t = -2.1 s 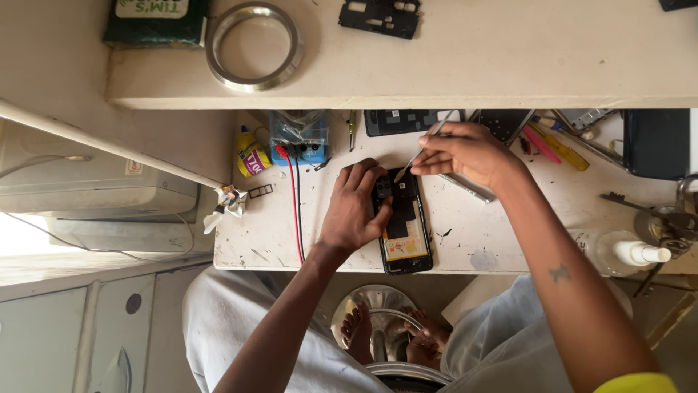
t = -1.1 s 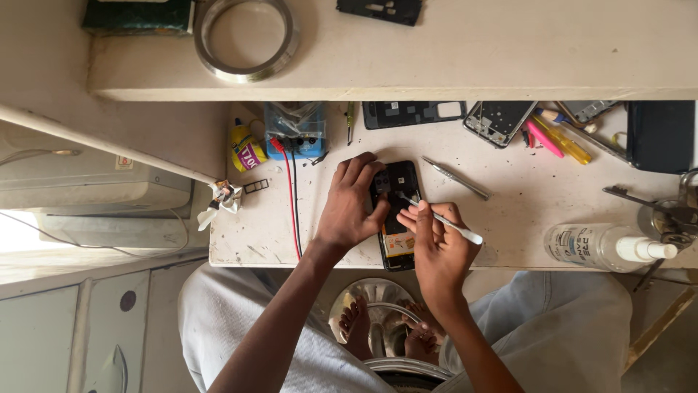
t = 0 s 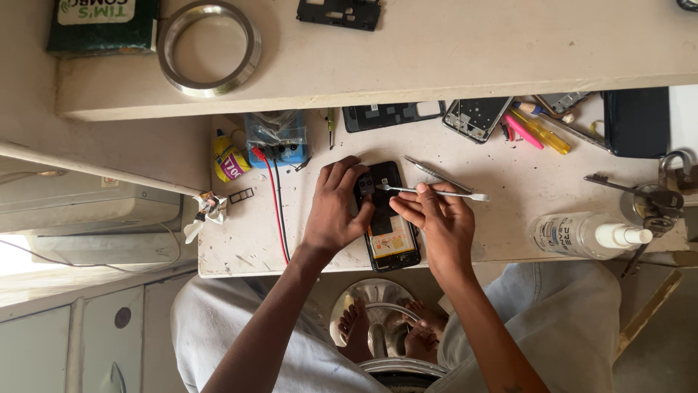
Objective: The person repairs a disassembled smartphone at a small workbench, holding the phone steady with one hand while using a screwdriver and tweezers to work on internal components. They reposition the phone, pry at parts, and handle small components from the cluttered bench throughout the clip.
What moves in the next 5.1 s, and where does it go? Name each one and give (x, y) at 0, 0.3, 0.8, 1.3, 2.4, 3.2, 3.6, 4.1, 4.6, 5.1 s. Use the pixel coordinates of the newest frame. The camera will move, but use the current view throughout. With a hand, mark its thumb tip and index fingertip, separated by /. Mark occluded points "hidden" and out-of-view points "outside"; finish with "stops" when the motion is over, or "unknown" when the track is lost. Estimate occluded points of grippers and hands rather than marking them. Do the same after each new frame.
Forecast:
opened black smartphone with exposed battery: (387, 216) (387, 216) (376, 219) stops
thin metal pry tool: (434, 192) (434, 192) (427, 183) (426, 182) (426, 186) (413, 225) (411, 223) (412, 223) (423, 193) (424, 193)
right hand: (425, 188)/(419, 191) (420, 186)/(414, 191) (424, 180)/(419, 185) (419, 181)/(426, 187) (452, 199)/(441, 183) (422, 245)/(415, 222) (421, 243)/(416, 219) (420, 241)/(416, 222) (444, 204)/(435, 199) (440, 204)/(439, 203)

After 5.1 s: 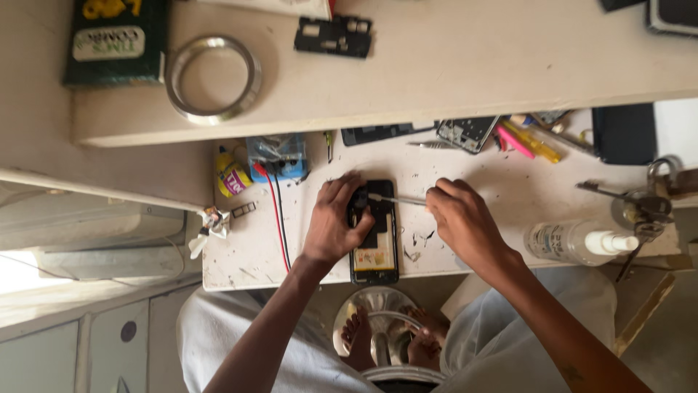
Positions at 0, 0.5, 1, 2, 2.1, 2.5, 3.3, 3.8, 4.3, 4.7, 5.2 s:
thin metal pry tool: (421, 203) (428, 216) (422, 219) (420, 192) (418, 190) (419, 189) (418, 188) (446, 215) (448, 207) (448, 206) (430, 241)
left hand: (367, 213)/(361, 180) (362, 218)/(363, 184) (356, 215)/(361, 184) (359, 217)/(363, 183) (361, 219)/(363, 184) (366, 218)/(364, 183) (367, 210)/(366, 180) (369, 209)/(363, 178) (373, 221)/(344, 189) (375, 231)/(350, 199) (380, 233)/(352, 200)
right hand: (437, 213)/(435, 212) (443, 230)/(442, 224) (445, 242)/(432, 226) (437, 194)/(436, 190) (438, 196)/(433, 191) (444, 195)/(432, 190) (447, 193)/(424, 182) (457, 225)/(456, 219) (456, 226)/(455, 214) (458, 225)/(456, 213) (432, 250)/(430, 233)

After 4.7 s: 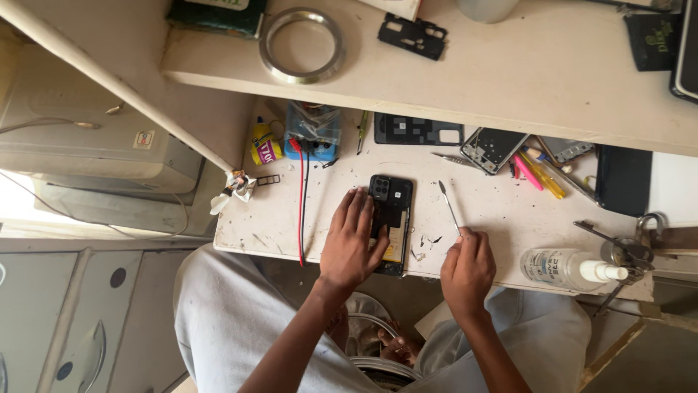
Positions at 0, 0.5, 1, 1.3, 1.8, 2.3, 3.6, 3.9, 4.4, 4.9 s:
thin metal pry tool: (455, 222) (433, 249) (405, 247) (386, 241) (352, 215) (331, 206) (325, 185) (319, 187) (326, 190) (322, 205)
left hand: (384, 230)/(366, 196) (388, 233)/(368, 198) (381, 228)/(373, 205) (380, 223)/(371, 220) (358, 209)/(359, 198) (351, 208)/(356, 197) (347, 185)/(359, 183) (344, 183)/(359, 183) (345, 188)/(362, 182) (340, 186)/(338, 188)
right hand: (460, 241)/(461, 229) (433, 258)/(434, 243) (409, 260)/(410, 246) (389, 261)/(396, 253) (377, 249)/(380, 240) (384, 229)/(388, 213) stops

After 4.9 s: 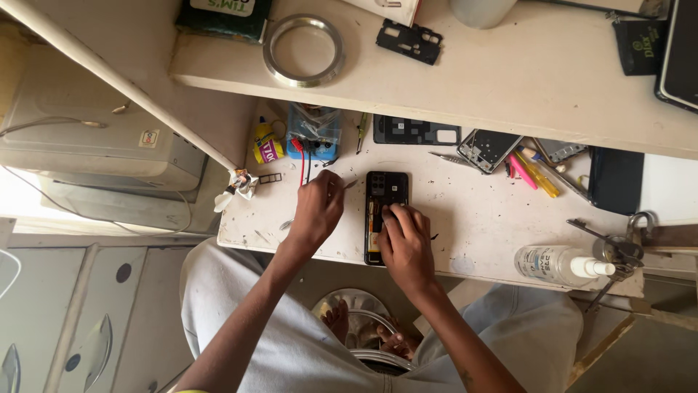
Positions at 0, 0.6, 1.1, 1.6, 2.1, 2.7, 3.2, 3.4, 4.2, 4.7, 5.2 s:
thin metal pry tool: (322, 203) (338, 184) (352, 167) (353, 168) (353, 169) (407, 201) (425, 205) (425, 198) (423, 182) (424, 191) (428, 194)
left hand: (340, 184)/(338, 186) (387, 184)/(373, 172) (391, 159)/(381, 167) (385, 156)/(377, 167) (391, 157)/(374, 171) (416, 182)/(423, 187) (364, 204)/(357, 174) (363, 208)/(358, 178) (363, 212)/(362, 182) (364, 212)/(366, 181) (367, 215)/(368, 184)
right hand: (384, 228)/(384, 209) (381, 227)/(384, 208) (378, 229)/(384, 208) (377, 229)/(381, 211) (378, 227)/(381, 211) (405, 226)/(402, 212) (416, 205)/(418, 204) (416, 199)/(420, 198) (405, 187)/(420, 190) (411, 192)/(422, 189) (418, 192)/(429, 192)

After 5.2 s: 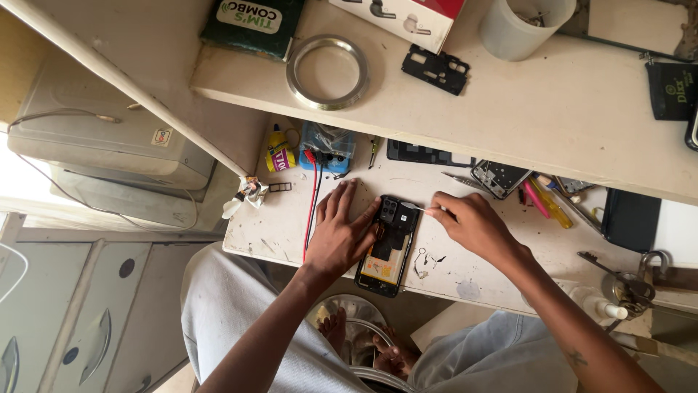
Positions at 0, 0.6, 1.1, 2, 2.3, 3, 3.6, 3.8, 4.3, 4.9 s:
thin metal pry tool: (438, 213) (433, 212) (429, 225) (433, 225) (431, 218) (432, 218) (421, 220) (415, 224) (412, 217) (410, 218)
left hand: (374, 229)/(378, 198) (374, 231)/(379, 199) (374, 232)/(378, 199) (412, 236)/(373, 192) (410, 238)/(375, 196) (409, 235)/(377, 196) (388, 214)/(378, 196) (374, 206)/(373, 202) (375, 209)/(362, 200) (378, 200)/(372, 182)
right hand: (428, 210)/(439, 211) (416, 213)/(423, 212) (414, 223)/(424, 222) (413, 219)/(423, 218) (415, 215)/(423, 212) (415, 215)/(422, 210) (414, 210)/(421, 213) (403, 212)/(411, 217) stops

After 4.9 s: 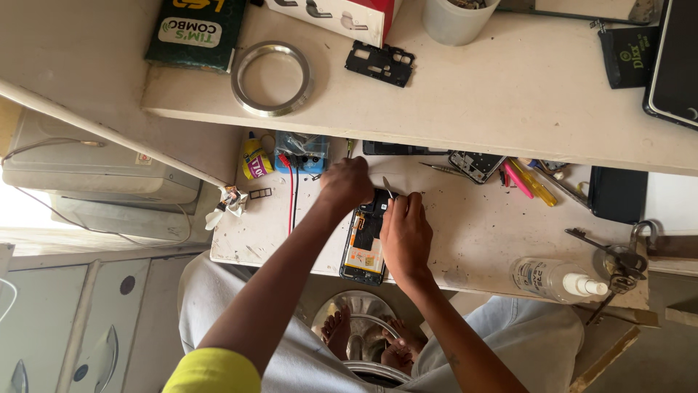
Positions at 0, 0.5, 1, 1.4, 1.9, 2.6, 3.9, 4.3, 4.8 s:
small black phone component: hidden hidden hidden hidden hidden hidden (335, 184) (357, 194) (362, 203)
left hand: (366, 195)/(360, 176) (376, 196)/(354, 193) (377, 197)/(364, 174) (377, 203)/(358, 181) (363, 207)/(363, 195) (353, 206)/(364, 189) (325, 191)/(319, 185) (354, 197)/(350, 200) (360, 199)/(355, 205)

